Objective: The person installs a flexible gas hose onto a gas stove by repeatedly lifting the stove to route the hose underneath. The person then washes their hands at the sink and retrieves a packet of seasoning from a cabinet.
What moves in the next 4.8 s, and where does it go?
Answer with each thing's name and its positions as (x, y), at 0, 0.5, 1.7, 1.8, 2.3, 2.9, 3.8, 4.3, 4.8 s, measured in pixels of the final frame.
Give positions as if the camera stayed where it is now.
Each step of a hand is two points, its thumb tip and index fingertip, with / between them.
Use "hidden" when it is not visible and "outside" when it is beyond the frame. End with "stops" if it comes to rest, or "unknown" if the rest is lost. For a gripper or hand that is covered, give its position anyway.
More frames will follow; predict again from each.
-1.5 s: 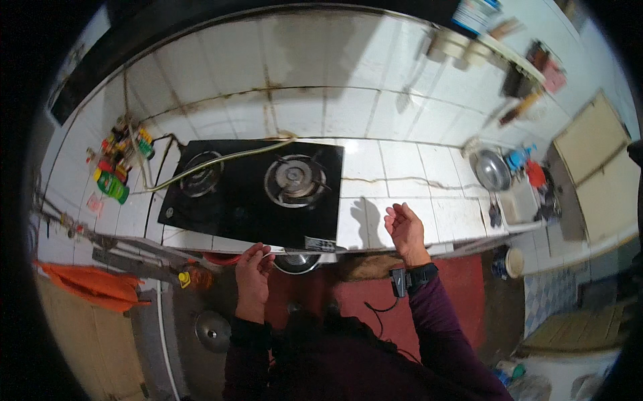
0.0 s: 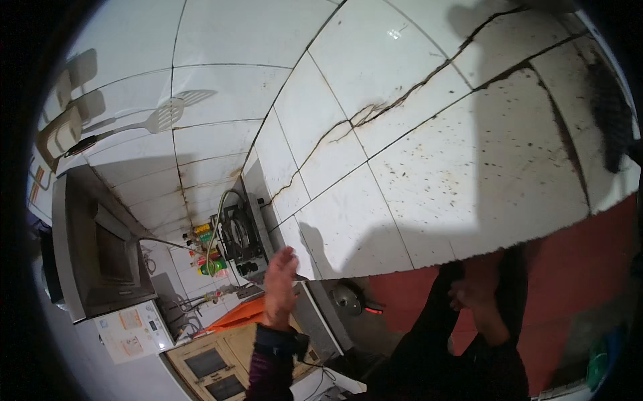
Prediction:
black two-burner gas stove: (244, 233) (249, 246) (221, 258) (220, 258) (214, 257) (213, 258) (240, 259) (226, 261) (223, 261)
left hand: (295, 262)/(290, 249) (250, 204)/(234, 179) (207, 226)/(203, 195) (206, 228)/(201, 199) (197, 228)/(192, 200) (197, 229)/(193, 201) (215, 247)/(203, 216) (215, 241)/(209, 210) (196, 234)/(192, 224)
right hand: (459, 290)/(453, 285) (398, 326)/(395, 318) (341, 340)/(342, 336) (338, 341)/(340, 335) (322, 332)/(324, 321) (288, 305)/(291, 293) (238, 245)/(245, 241) (237, 309)/(236, 286) (237, 304)/(233, 280)

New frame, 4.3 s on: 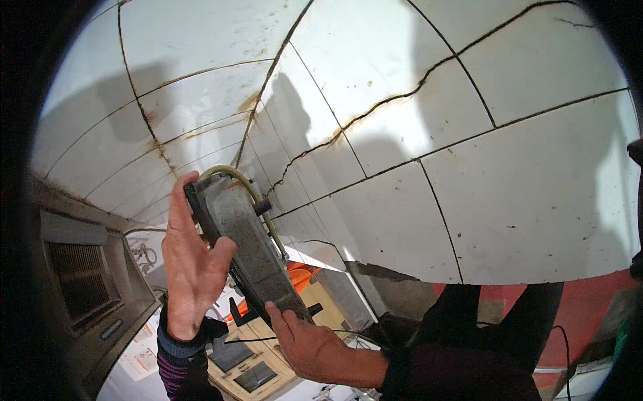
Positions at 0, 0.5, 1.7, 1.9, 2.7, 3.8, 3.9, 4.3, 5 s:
black two-burner gas stove: (244, 251) (239, 248) (255, 233) (256, 236) (263, 171) (267, 167) (261, 165) (246, 173) (228, 175)
yellowish flexible gas hose: (241, 178) (241, 178) (197, 172) (201, 168) (266, 185) (280, 213) (287, 234) (299, 281) (280, 294)
left hand: (221, 240)/(198, 173) (187, 221)/(179, 203) (186, 181)/(183, 172) (185, 172)/(185, 163) (257, 207)/(255, 188) (272, 238)/(276, 214) (281, 257)/(287, 233) (280, 315)/(290, 292) (256, 330)/(260, 307)
right hand: (285, 345)/(275, 307) (285, 339)/(270, 300) (294, 332)/(283, 295) (291, 335)/(280, 295) (303, 227)/(294, 186) (324, 272)/(334, 269) (316, 281)/(324, 272) (287, 308)/(281, 273) (281, 318)/(270, 273)

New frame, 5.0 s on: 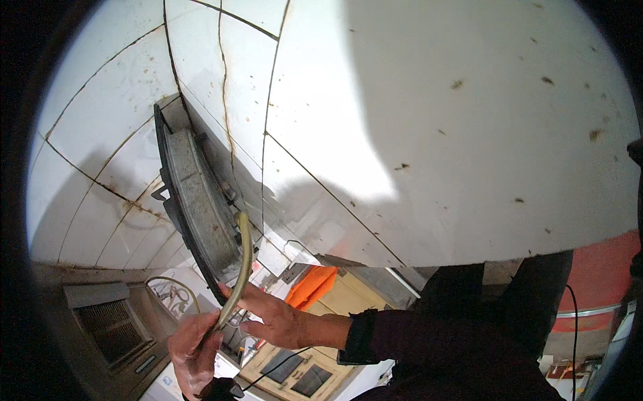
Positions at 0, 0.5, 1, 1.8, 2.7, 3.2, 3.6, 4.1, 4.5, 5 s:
black two-burner gas stove: (199, 206) (205, 192) (246, 192) stops
yellowish flexible gas hose: (231, 303) (245, 309) (230, 346) (242, 267) (255, 236) (280, 257) (262, 244) (247, 241) (239, 239) (246, 247)
left hand: (217, 338)/(215, 318) (245, 332)/(237, 311) (275, 307)/(267, 284) (325, 283)/(331, 261) (299, 204)/(295, 197) (309, 229)/(312, 227) (312, 219)/(315, 203) (271, 271)/(275, 249) (256, 236)/(259, 221) (263, 245)/(271, 233)
right hand: (246, 325)/(220, 285) (274, 307)/(244, 273) (318, 269)/(306, 252) (326, 246)/(303, 219) (315, 240)/(282, 230) (333, 253)/(323, 241) (332, 246)/(314, 237) (336, 253)/(297, 238) (335, 252)/(292, 248) (336, 261)/(294, 256)

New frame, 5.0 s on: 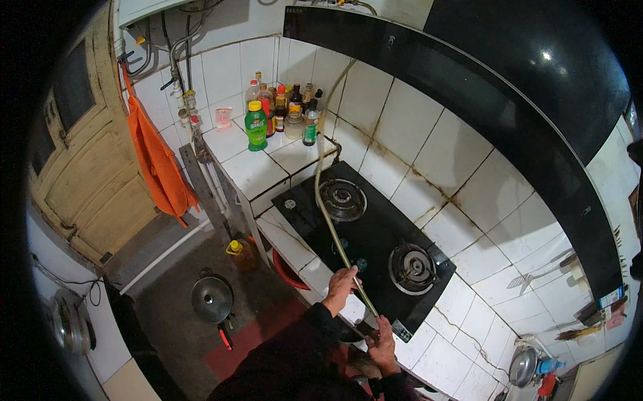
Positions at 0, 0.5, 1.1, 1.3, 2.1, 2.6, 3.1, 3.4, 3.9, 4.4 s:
black two-burner gas stove: (366, 244) (366, 244) (366, 244) (366, 244) (370, 238) (374, 230) (373, 222) (371, 229) (372, 227) (373, 221)
yellowish flexible gas hose: (327, 216) (299, 223) (290, 229) (286, 235) (295, 226) (289, 236) (316, 229) (319, 233) (311, 232) (314, 227)
left hand: (354, 267)/(356, 273) (338, 279)/(338, 282) (327, 268)/(327, 270) (327, 272)/(328, 277) (332, 267)/(331, 271) (320, 264)/(318, 270) (345, 253)/(342, 258) (348, 258)/(343, 261) (339, 275)/(334, 272) (340, 267)/(334, 263)
right hand: (369, 337)/(379, 319) (371, 338)/(375, 330) (377, 329)/(375, 323) (378, 334)/(379, 329) (317, 240)/(313, 214) (324, 230)/(309, 207) (330, 212)/(314, 196) (328, 217)/(314, 200) (325, 215)/(314, 198) (329, 212)/(316, 196)

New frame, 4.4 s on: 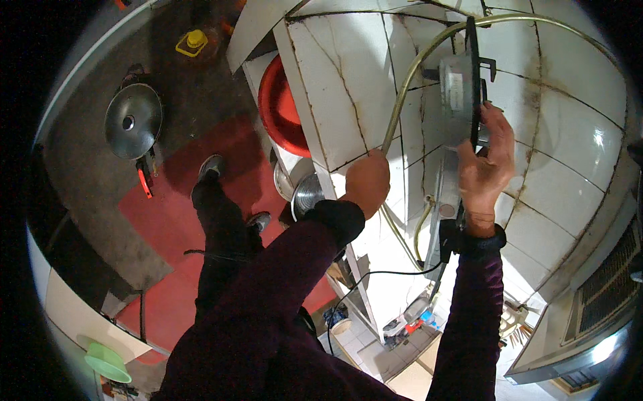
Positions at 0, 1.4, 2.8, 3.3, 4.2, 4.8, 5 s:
black two-burner gas stove: (458, 150) (453, 160) (426, 156) (404, 142) (395, 170) (365, 191) (381, 188)
yellowish flexible gas hose: (399, 105) (393, 113) outside stops
left hand: (381, 174)/(377, 163) (403, 205)/(400, 205) (438, 47)/(434, 30) (424, 36)/(404, 23) (413, 54)/(394, 59) (246, 94)/(246, 90) (318, 90)/(308, 82)
right hand: (470, 142)/(483, 108) (470, 142)/(483, 107) (456, 247)/(449, 239) (421, 242)/(414, 237) (421, 253)/(413, 247) (417, 256)/(415, 253) (418, 264)/(414, 258)

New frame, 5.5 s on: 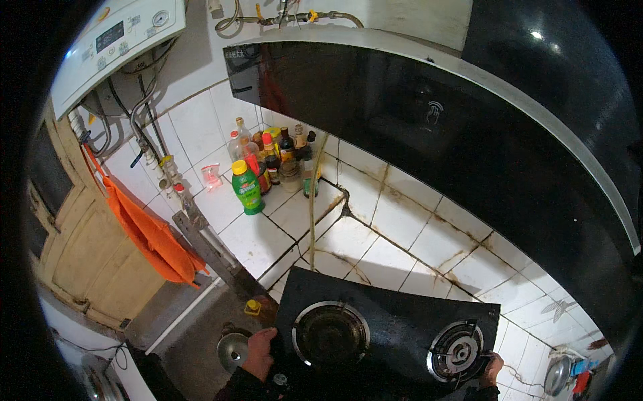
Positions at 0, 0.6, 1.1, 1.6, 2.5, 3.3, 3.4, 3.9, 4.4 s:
black two-burner gas stove: (387, 341) (391, 330) (399, 304) (393, 309) (452, 349) (475, 355) (475, 352) (468, 344) (466, 339)
yellowish flexible gas hose: (312, 211) (312, 211) (312, 211) (312, 211) (312, 211) (312, 211) (312, 211) (319, 282) (313, 285)
left hand: (274, 330)/(275, 329) (283, 307)/(295, 290) (312, 264)/(319, 253) (318, 249)/(319, 241) (450, 396)/(455, 391) (456, 380)/(456, 380) (457, 378)/(458, 378) (451, 382)/(453, 381) (450, 387)/(452, 383)
right hand: (491, 352)/(488, 353) (482, 353)/(480, 356) (478, 348)/(476, 350) (463, 358)/(461, 360) (431, 394)/(420, 393) (405, 362)/(391, 355) (412, 353)/(394, 349) (415, 338)/(407, 324) (417, 335)/(397, 333)

